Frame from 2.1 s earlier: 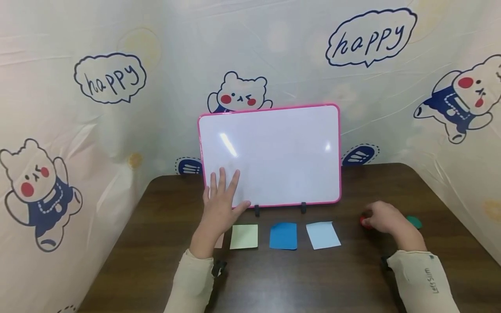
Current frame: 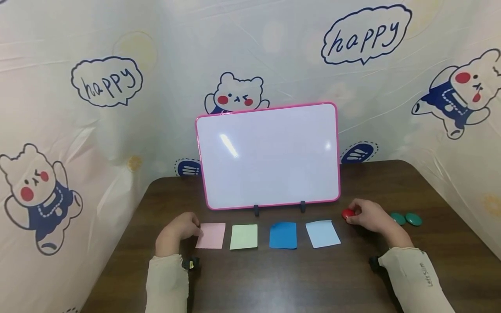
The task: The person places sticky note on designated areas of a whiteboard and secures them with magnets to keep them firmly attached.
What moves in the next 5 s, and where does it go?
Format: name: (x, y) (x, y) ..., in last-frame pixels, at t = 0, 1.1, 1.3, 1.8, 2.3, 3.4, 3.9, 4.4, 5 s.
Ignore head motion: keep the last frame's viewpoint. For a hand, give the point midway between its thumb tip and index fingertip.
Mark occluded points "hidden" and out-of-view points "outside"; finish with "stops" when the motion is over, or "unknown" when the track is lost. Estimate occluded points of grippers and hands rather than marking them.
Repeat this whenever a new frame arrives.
pink sticky note: (211, 236) (215, 237) (216, 237) (223, 218) (225, 207) (226, 204) (224, 194) (226, 180) (224, 168)
left hand: (191, 231) (198, 231) (197, 231) (199, 215) (199, 202) (201, 194) (200, 183) (201, 172) (198, 160)

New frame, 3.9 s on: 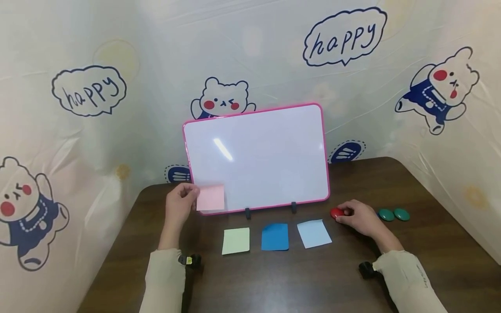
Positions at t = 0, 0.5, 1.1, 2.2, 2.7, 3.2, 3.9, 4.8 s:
pink sticky note: (211, 198) (212, 185) (210, 173) (206, 157) (205, 152) stops
left hand: (189, 188) (190, 177) (187, 165) (182, 150) (183, 143) (182, 142) (183, 144) (178, 141)

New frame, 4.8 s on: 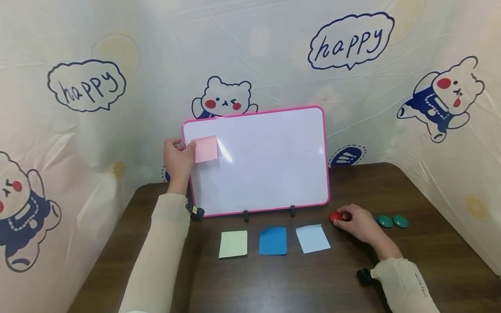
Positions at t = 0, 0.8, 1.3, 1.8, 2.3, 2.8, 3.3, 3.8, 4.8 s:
red round magnet: (335, 217) (336, 216) (328, 205) (312, 195) (300, 188) (287, 179) (266, 170) (249, 160) (219, 142)
right hand: (329, 219) (329, 218) (323, 206) (306, 198) (293, 191) (280, 182) (258, 173) (241, 163) (211, 145)

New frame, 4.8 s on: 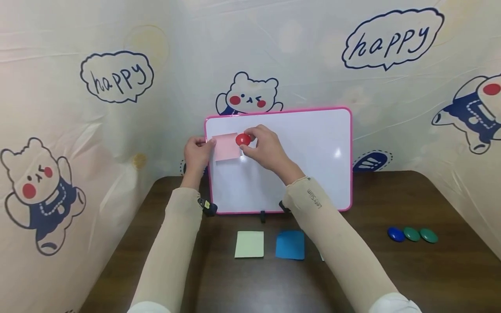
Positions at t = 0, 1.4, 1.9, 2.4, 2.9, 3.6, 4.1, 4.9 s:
red round magnet: (243, 140) (226, 138) stops
left hand: (201, 139) (202, 139) (202, 139) (201, 139) (200, 153) (209, 178) (220, 202) (233, 236)
right hand: (234, 143) (217, 139) (218, 139) (230, 139) (247, 156) (302, 173) (326, 193) (382, 225)

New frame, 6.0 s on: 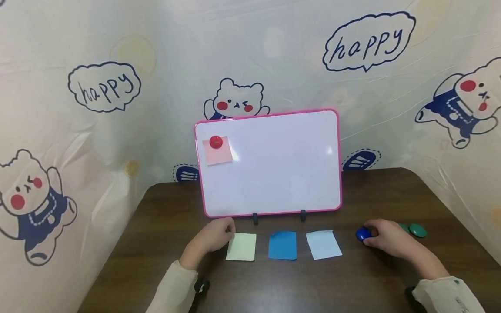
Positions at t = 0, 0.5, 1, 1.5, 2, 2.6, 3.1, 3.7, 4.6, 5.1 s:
light green sticky note: (241, 247) (245, 245) (248, 243) (250, 239) (251, 228) (252, 207) (253, 201) (252, 194) (251, 176) (251, 166)
left hand: (226, 235) (230, 231) (233, 229) (235, 225) (233, 216) (232, 197) (234, 189) (233, 182) (229, 164) (229, 156)

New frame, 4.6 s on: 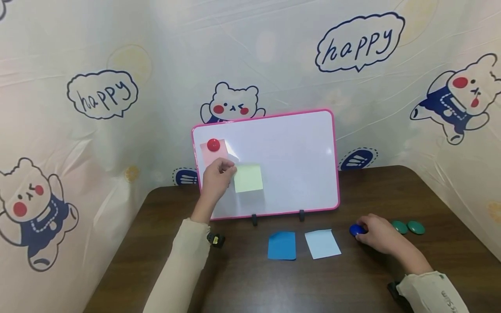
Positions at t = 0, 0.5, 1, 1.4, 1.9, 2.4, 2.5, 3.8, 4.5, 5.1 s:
light green sticky note: (248, 177) (248, 168) (247, 160) (246, 154) (245, 149) stops
blue round magnet: (357, 230) (356, 230) (357, 230) (356, 230) (357, 230) (356, 230) (356, 230) (355, 231) (350, 228) (322, 205)
left hand: (227, 167) (226, 158) (224, 150) (222, 144) (219, 137) stops
right hand: (350, 232) (350, 232) (351, 232) (350, 232) (350, 232) (350, 232) (350, 232) (349, 233) (342, 230) (316, 207)

